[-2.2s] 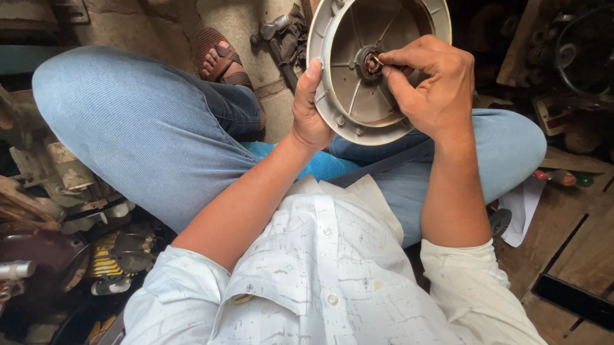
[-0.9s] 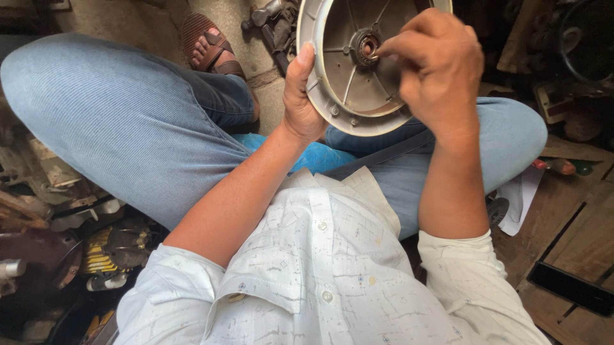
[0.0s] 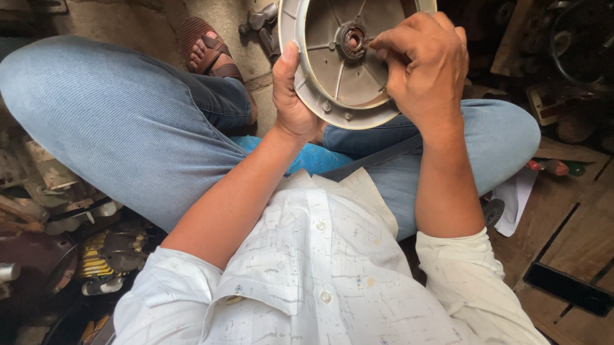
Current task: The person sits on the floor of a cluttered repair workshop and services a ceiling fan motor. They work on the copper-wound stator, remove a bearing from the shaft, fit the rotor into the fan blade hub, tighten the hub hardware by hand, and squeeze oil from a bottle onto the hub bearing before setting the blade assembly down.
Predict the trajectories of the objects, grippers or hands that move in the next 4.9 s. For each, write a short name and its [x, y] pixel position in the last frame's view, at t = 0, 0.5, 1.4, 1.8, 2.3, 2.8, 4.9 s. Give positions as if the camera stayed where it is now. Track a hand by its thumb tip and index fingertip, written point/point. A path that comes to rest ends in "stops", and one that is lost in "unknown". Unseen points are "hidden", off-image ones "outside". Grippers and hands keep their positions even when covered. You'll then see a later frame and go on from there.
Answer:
round metal fan motor cover: [356, 40] [364, 44] [350, 49] [353, 46] [354, 43] [358, 44] [374, 26]
small thin metal pin: [367, 45] [372, 39] [357, 43] hidden hidden hidden [380, 32]
left hand: [285, 49]/[332, 32] [305, 60]/[343, 49] [320, 54]/[350, 43] [320, 44]/[351, 36] [310, 38]/[350, 37] [304, 39]/[352, 38] [352, 86]/[338, 61]
right hand: [392, 51]/[379, 51] [389, 49]/[385, 42] [377, 51]/[368, 46] [377, 52]/[363, 46] [386, 51]/[367, 44] [396, 47]/[377, 44] [399, 46]/[401, 40]

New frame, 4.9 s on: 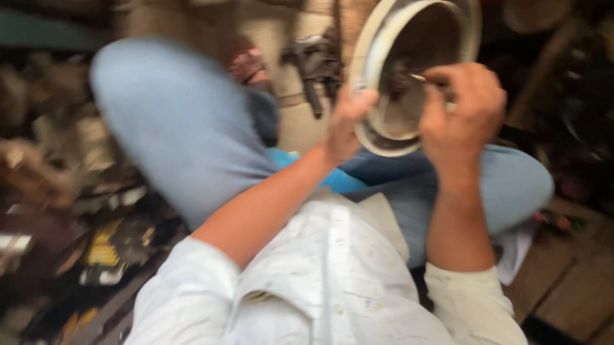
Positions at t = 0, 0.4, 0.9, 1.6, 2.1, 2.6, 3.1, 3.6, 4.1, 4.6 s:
round metal fan motor cover: [413, 72] [396, 75] [392, 74] [388, 77] [397, 86] [402, 88] [402, 88] [399, 83] stops
small thin metal pin: [418, 78] [415, 81] [406, 80] [411, 75] [417, 79] [405, 90] [412, 84] [425, 75] [410, 86] [418, 75]
left hand: [382, 120]/[376, 97] [347, 104]/[369, 91] [343, 108]/[362, 83] [330, 106]/[357, 99] [351, 108]/[374, 91] [367, 102]/[390, 87] [361, 102]/[385, 88] [339, 85]/[379, 82] [332, 79]/[370, 79] [351, 101]/[369, 84]
right hand: [434, 93]/[437, 87] [425, 90]/[426, 86] [414, 91]/[416, 83] [420, 89]/[420, 82] [430, 91]/[427, 87] [428, 104]/[418, 91] [433, 91]/[427, 87] [441, 82]/[435, 80] [429, 94]/[422, 90] [427, 87]/[424, 82]

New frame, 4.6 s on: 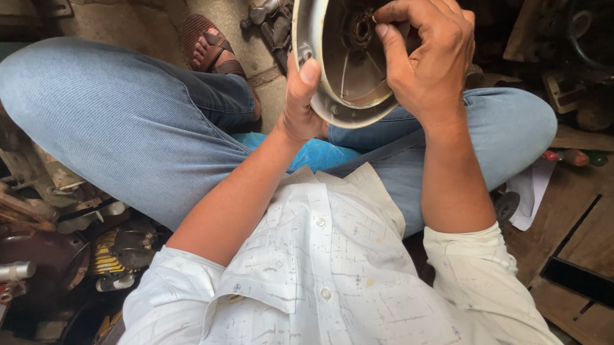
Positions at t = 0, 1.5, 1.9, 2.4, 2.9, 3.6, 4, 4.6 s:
round metal fan motor cover: [359, 31] [360, 21] [353, 16] [308, 4] outside [279, 4] outside [348, 11]
small thin metal pin: [374, 18] [375, 15] [379, 9] outside outside outside outside outside
left hand: [309, 65]/[329, 41] [297, 44]/[341, 33] [288, 46]/[337, 27] [226, 48]/outside [156, 50]/outside [182, 43]/outside [226, 45]/outside [309, 32]/[322, 13]
right hand: [389, 31]/[382, 26] [389, 26]/[386, 22] [387, 23]/[390, 11] outside outside outside outside outside

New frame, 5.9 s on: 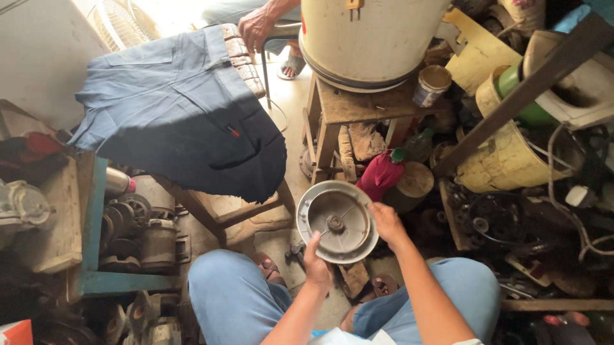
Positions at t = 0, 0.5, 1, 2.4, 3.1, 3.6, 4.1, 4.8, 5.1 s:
round metal fan motor cover: [337, 221] [348, 219] [340, 233] [326, 203] [318, 222] [322, 224] [324, 227] [329, 238] [329, 238]
left hand: [313, 234]/[318, 224] [357, 254]/[341, 225] [355, 261]/[341, 234] [315, 229]/[342, 205] [335, 209]/[336, 211] [332, 204]/[338, 203] [341, 206]/[342, 203] [367, 244]/[357, 261] [358, 247]/[355, 251]
right hand: [370, 204]/[366, 209] [383, 200]/[383, 201] [364, 214]/[366, 213] [366, 222]/[365, 186] [346, 210]/[342, 216] [343, 216]/[331, 232] [340, 248]/[346, 243] [357, 258]/[355, 250] [352, 261]/[355, 245]

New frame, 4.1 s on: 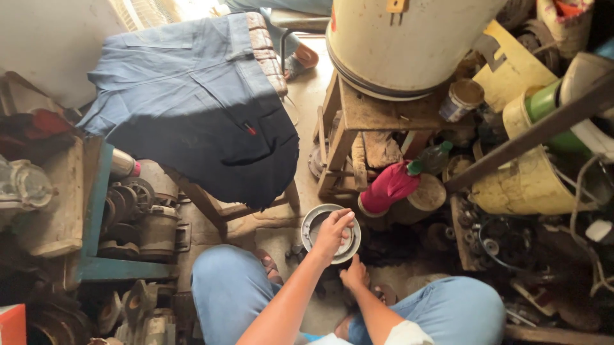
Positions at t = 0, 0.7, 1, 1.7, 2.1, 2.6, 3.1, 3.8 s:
round metal fan motor cover: [330, 234] [336, 246] stops
left hand: [350, 215]/[351, 211] [372, 256]/[360, 271] [363, 257]/[358, 260] [376, 217]/[367, 211] [404, 267]/[397, 257] unknown
right hand: [343, 255]/[349, 251] [361, 268]/[359, 260] [356, 271]/[359, 255] [390, 249]/[399, 227] outside unknown

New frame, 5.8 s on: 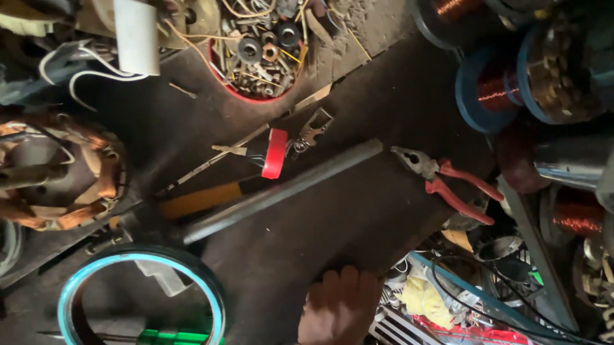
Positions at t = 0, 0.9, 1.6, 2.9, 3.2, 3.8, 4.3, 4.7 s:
left hand: [379, 279]/[361, 292] outside outside outside outside outside outside outside

